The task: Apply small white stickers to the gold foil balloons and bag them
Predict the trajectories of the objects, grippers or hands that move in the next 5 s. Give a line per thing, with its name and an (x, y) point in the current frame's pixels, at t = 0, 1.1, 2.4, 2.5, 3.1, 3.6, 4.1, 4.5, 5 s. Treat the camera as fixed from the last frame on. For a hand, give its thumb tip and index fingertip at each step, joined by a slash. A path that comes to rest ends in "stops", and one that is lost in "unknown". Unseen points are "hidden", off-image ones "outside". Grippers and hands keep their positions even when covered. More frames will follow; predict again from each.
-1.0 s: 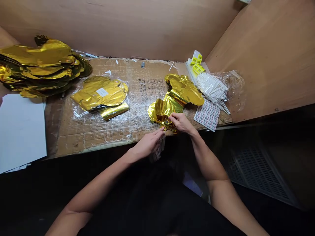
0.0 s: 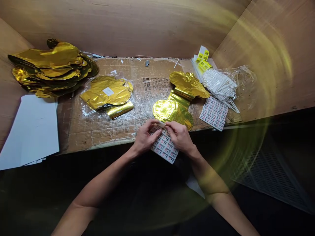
white printed sticker sheet: (164, 145) (160, 155) (161, 136) (161, 136) (158, 135) (157, 136) (160, 152) (158, 151) (160, 136)
gold foil balloon: (173, 109) (172, 109) (189, 85) (189, 85) (189, 85) (189, 85) (189, 85) (189, 85) hidden
gold foil balloon: hidden hidden (174, 110) (174, 110) (174, 110) (174, 110) (173, 109) (172, 106) (188, 85)
left hand: (161, 130)/(160, 124) (164, 137)/(168, 139) (157, 127)/(152, 127) (158, 129)/(151, 128) (155, 129)/(146, 128) (154, 128)/(146, 126) (164, 140)/(168, 140) (163, 140)/(167, 142) (157, 128)/(152, 124)
right hand: (167, 127)/(162, 126) (172, 118)/(176, 118) (170, 129)/(171, 132) (169, 132)/(172, 131) (171, 131)/(173, 130) (172, 131)/(170, 131) (170, 119)/(172, 121) (170, 120)/(172, 123) (186, 109)/(185, 105)

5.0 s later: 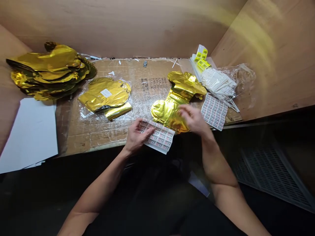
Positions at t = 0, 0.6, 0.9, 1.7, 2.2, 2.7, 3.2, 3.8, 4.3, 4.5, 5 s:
white printed sticker sheet: (157, 136) (157, 138) (156, 138) (159, 151) (162, 145) (158, 139) (160, 142) (157, 152) (163, 147) (164, 145) (161, 145)
gold foil balloon: (170, 111) (170, 111) (170, 111) (170, 109) (190, 92) (186, 84) stops
gold foil balloon: hidden hidden hidden hidden (171, 112) (171, 112) (171, 112) (172, 107) (170, 111) (170, 110) (169, 105)
left hand: (155, 129)/(149, 125) (154, 131)/(148, 126) (154, 131)/(147, 127) (160, 140)/(166, 138) (161, 138)/(163, 132) (156, 133)/(150, 127) (159, 135)/(156, 129) (161, 139)/(167, 140) (163, 138)/(170, 135) (165, 136)/(171, 132) (164, 137)/(167, 133)
right hand: (184, 109)/(182, 105) (165, 130)/(167, 130) (166, 130)/(165, 130) (169, 121)/(172, 122) (202, 91)/(204, 92) (165, 130)/(160, 129) (170, 124)/(170, 127) (172, 120)/(174, 123) (172, 111)/(175, 116) (174, 113)/(171, 113) (167, 117)/(166, 116)

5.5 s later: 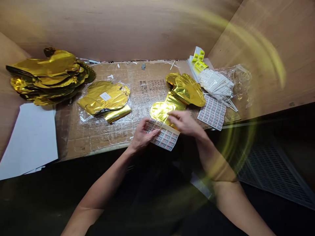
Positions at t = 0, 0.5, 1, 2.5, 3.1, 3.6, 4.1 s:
white printed sticker sheet: (163, 135) (161, 138) (160, 150) hidden (159, 148) (162, 141) (161, 141)
gold foil balloon: (167, 110) (167, 110) (169, 111) (168, 110) (172, 113) (185, 86) (185, 86)
left hand: (160, 130)/(154, 123) (162, 132)/(156, 125) (162, 141)/(169, 136) unknown
right hand: (172, 113)/(169, 112) (163, 129)/(159, 127) (168, 121)/(170, 124) (168, 123)/(171, 123) (185, 106)/(183, 109) (160, 129)/(155, 127) (161, 129)/(160, 128)

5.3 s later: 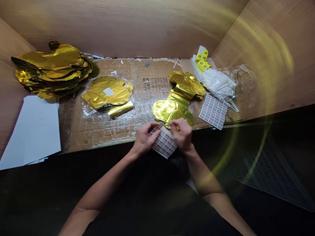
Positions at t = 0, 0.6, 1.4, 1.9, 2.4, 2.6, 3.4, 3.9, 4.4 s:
white printed sticker sheet: (164, 142) (163, 139) hidden hidden (160, 144) (165, 131) (167, 139) (171, 143) (166, 140)
gold foil balloon: (173, 109) (173, 109) (173, 108) (170, 109) (191, 85) (187, 84) stops
left hand: (161, 131)/(160, 126) (162, 129)/(161, 124) (167, 135)/(171, 138) unknown
right hand: (171, 123)/(169, 124) (167, 126)/(165, 127) (172, 120)/(175, 123) (174, 122)/(176, 121) (200, 75)/(197, 79) (176, 115)/(177, 107) (173, 133)/(174, 129) (167, 130)/(170, 134) (172, 131)/(174, 134)

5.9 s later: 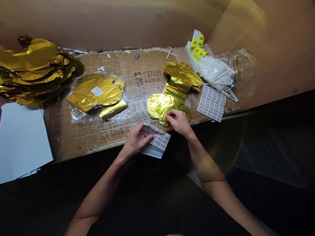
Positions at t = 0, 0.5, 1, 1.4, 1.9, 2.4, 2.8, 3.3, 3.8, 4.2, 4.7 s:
white printed sticker sheet: (155, 141) (151, 141) (158, 143) (159, 144) (157, 132) (156, 134) (154, 136) (159, 146) (158, 144) (160, 135) (158, 136)
gold foil balloon: (169, 106) (169, 105) (167, 104) (176, 93) (183, 76) (183, 76) (183, 76) (183, 76) (183, 76) hidden hidden
gold foil balloon: hidden hidden hidden (173, 108) (173, 108) (173, 108) (173, 108) (167, 106) (166, 104) (185, 82) (182, 76)
left hand: (154, 136)/(150, 131) (150, 137)/(148, 133) (160, 137)/(169, 125) (161, 135)/(169, 121) (156, 127)/(148, 122) (155, 130)/(148, 124) (153, 130)/(146, 123) (160, 137)/(167, 129) (159, 135)/(167, 134) (157, 130)/(152, 120) (158, 130)/(151, 120)
right hand: (166, 116)/(166, 118) (166, 112)/(169, 112) (168, 110)/(173, 115) (181, 90)/(183, 96) (169, 123)/(163, 122) (167, 126)/(166, 124) (166, 129)/(163, 130) (166, 115)/(167, 118) (166, 113)/(170, 118) (195, 82)/(195, 84) (164, 125)/(160, 122)

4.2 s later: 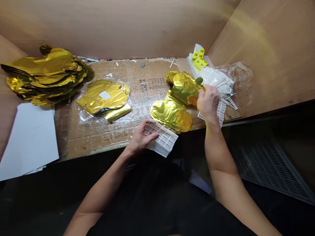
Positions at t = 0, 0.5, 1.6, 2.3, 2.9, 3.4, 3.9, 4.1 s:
white printed sticker sheet: (161, 138) (159, 139) (160, 148) (160, 139) (160, 140) (157, 141) (159, 149) (160, 149)
gold foil balloon: (171, 114) (171, 114) (168, 108) (183, 83) stops
left hand: (158, 133)/(154, 124) (160, 133)/(153, 123) (160, 140)/(168, 139) (160, 135)/(154, 124) (160, 138)/(155, 126) (159, 137)/(153, 125) (164, 139)/(170, 137) (161, 140)/(170, 138)
right hand: (196, 90)/(195, 92) (166, 129)/(162, 126) (170, 119)/(173, 124) (160, 128)/(158, 130) (163, 130)/(163, 132) (163, 133)/(161, 132) (171, 117)/(174, 118) (168, 121)/(171, 123)

